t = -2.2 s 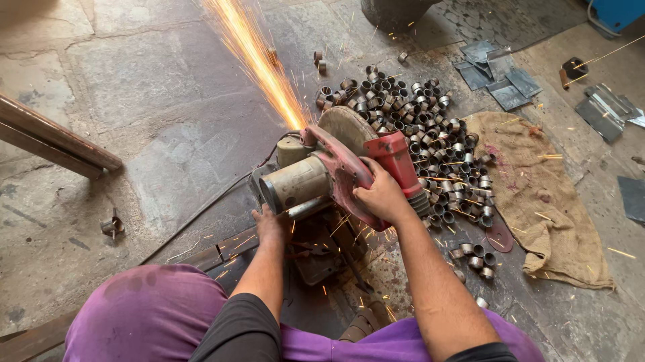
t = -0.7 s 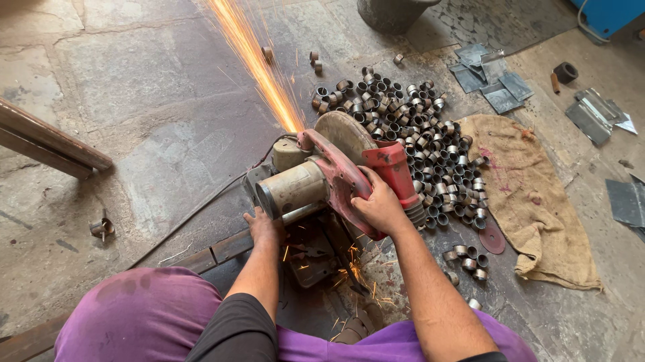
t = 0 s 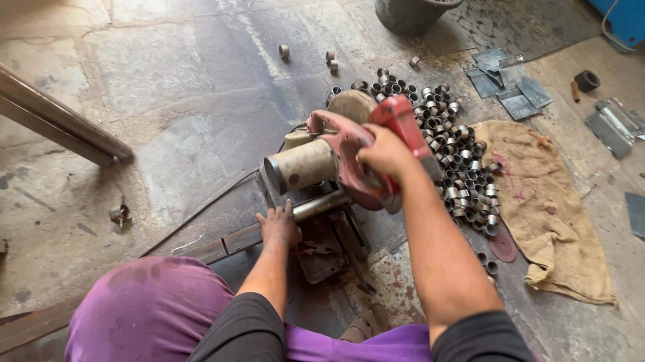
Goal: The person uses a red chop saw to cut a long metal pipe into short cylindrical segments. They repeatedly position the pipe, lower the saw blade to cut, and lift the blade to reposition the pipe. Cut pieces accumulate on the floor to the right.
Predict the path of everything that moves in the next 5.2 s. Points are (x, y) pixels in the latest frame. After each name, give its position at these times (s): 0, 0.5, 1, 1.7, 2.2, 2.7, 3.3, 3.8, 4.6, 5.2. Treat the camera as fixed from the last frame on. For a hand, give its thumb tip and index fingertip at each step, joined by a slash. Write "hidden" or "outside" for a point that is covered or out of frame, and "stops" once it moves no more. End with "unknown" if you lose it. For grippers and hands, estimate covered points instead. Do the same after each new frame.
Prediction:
red chop saw: (349, 152) (342, 138) (342, 144) (344, 147) (344, 147) (345, 148) (346, 149) (345, 149) (346, 152) (344, 155)
right hand: (361, 157)/(357, 132) (353, 140)/(348, 120) (349, 145)/(346, 123) (354, 149)/(349, 127) (355, 152)/(351, 130) (356, 153)/(353, 130) (356, 155)/(355, 130) (357, 157)/(355, 131) (358, 161)/(357, 133) (359, 165)/(357, 139)

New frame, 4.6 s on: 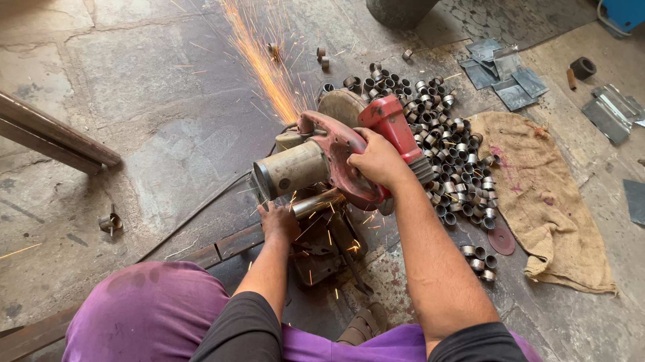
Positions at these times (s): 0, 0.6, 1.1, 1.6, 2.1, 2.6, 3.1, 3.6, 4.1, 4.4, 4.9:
red chop saw: (339, 154) (338, 157) (340, 159) (342, 163) (342, 166) (342, 170) (342, 172) (342, 173) stops
left hand: (290, 222)/(288, 214) (290, 223)/(287, 214) (288, 220)/(287, 211) (289, 223)/(287, 214) (289, 224)/(287, 215) (292, 227)/(289, 212) (291, 225)/(288, 208) (290, 220)/(285, 204) (291, 209)/(272, 201) (291, 207)/(273, 199) (293, 210)/(278, 201)
right hand: (352, 162)/(349, 133) (353, 167)/(350, 140) (354, 172)/(353, 143) (354, 179)/(355, 148) (354, 183)/(356, 152) (355, 188)/(357, 158) (356, 193)/(359, 162) (355, 197)/(360, 166) (356, 198)/(360, 167) (357, 199)/(361, 167) (359, 201)/(364, 171)

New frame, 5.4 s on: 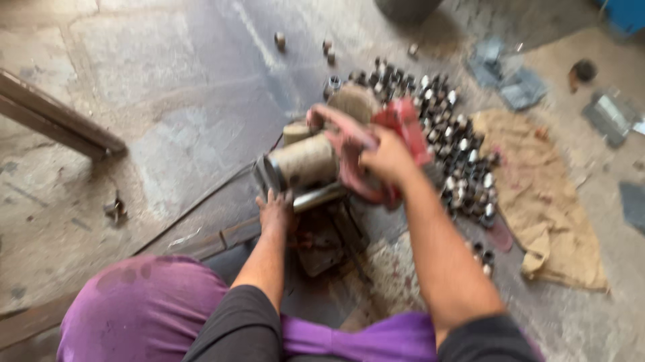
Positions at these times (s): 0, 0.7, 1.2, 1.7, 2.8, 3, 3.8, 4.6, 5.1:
red chop saw: (345, 148) (340, 127) (340, 127) (341, 128) (342, 132) (342, 131) (339, 132) (341, 134) (343, 138)
red-handled pliers: (313, 241) (313, 241) (314, 237) (294, 244) (262, 235) (263, 233) (272, 225) stops
left hand: (294, 214)/(289, 192) (287, 246)/(290, 239) (296, 248)/(303, 242) (298, 243)/(287, 241) (246, 242)/(251, 228) (246, 240)/(249, 228) (261, 227)/(260, 223) (259, 224)/(262, 220) (269, 221)/(264, 218)
right hand: (362, 159)/(362, 129) (348, 117)/(350, 92) (348, 116)/(349, 93) (351, 118)/(350, 95) (354, 121)/(354, 97) (355, 123)/(355, 97) (352, 126)/(352, 101) (354, 131)/(353, 118) (357, 141)/(355, 141)

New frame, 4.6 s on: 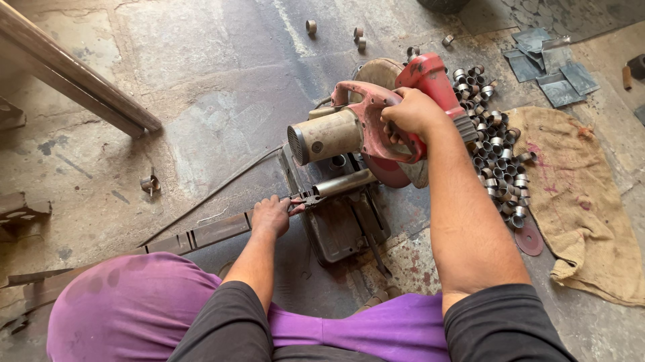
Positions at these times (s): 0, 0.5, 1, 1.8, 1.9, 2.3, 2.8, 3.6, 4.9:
red chop saw: (371, 120) (372, 125) (374, 125) (369, 126) (367, 126) (369, 126) (368, 128) (370, 128) (372, 136)
left hand: (282, 209)/(285, 206) (292, 207)/(288, 204) (299, 206)/(289, 203) (283, 206)/(284, 203) (284, 207)/(284, 203) (280, 209)/(283, 203) (280, 210)/(283, 204) (287, 207)/(286, 203) (303, 206)/(288, 202)
right hand: (384, 117)/(384, 104) (387, 128)/(385, 128) (389, 130)/(392, 120) (380, 129)/(384, 123) (378, 128)/(382, 122) (381, 130)/(385, 125) (381, 132)/(385, 126) (384, 136)/(388, 127) (387, 148)/(391, 139)

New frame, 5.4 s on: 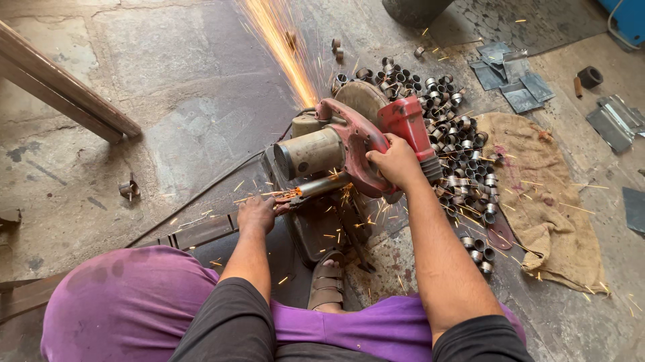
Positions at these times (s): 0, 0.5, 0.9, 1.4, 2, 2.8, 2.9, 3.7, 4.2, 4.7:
red chop saw: (354, 142) (352, 143) (352, 147) (353, 151) (353, 150) (353, 151) (354, 153) (342, 113) (336, 113) (329, 107)
shiny metal pipe: (322, 185) (321, 185) (320, 186) (319, 186) (319, 185) (319, 186) (320, 186) (321, 177) (312, 178) (282, 172)
red-handled pliers: (283, 203) (282, 202) (282, 203) (283, 203) (284, 201) (284, 201) (284, 201) (281, 194) (269, 196) (241, 196)
left hand: (291, 204)/(276, 198) (289, 204)/(272, 200) (284, 202)/(273, 198) (278, 202)/(275, 198) (290, 203)/(275, 198) (285, 203)/(273, 198) (287, 203)/(272, 199) (273, 200)/(267, 191) (251, 205)/(257, 182) (238, 202)/(236, 187)
right hand: (369, 155)/(375, 146) (368, 158)/(375, 148) (369, 164)/(375, 153) (369, 169)/(376, 157) (369, 169)/(377, 156) (370, 173)/(377, 159) (369, 177)/(377, 162) (352, 108)/(354, 109) (345, 111)/(349, 108) (333, 97)/(340, 96)

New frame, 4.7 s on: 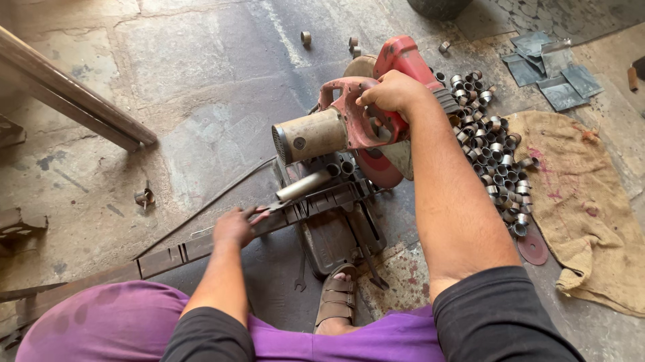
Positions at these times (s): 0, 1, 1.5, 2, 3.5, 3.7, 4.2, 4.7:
shiny metal pipe: (305, 185) (303, 179) (293, 182) (328, 171) (337, 192) (338, 190) stops
red-handled pliers: (263, 211) (261, 210) (255, 214) (290, 197) (296, 210) (295, 208) (292, 209) (298, 208)
short metal pipe ring: (347, 168) (376, 196) (385, 212) (385, 212) (385, 212) hidden hidden hidden
left hand: (260, 218)/(258, 201) (246, 225)/(257, 198) (243, 226)/(248, 205) (272, 212)/(280, 189) (295, 212)/(283, 198) (288, 214)/(287, 195) (280, 223)/(286, 209) (292, 214)/(291, 199)

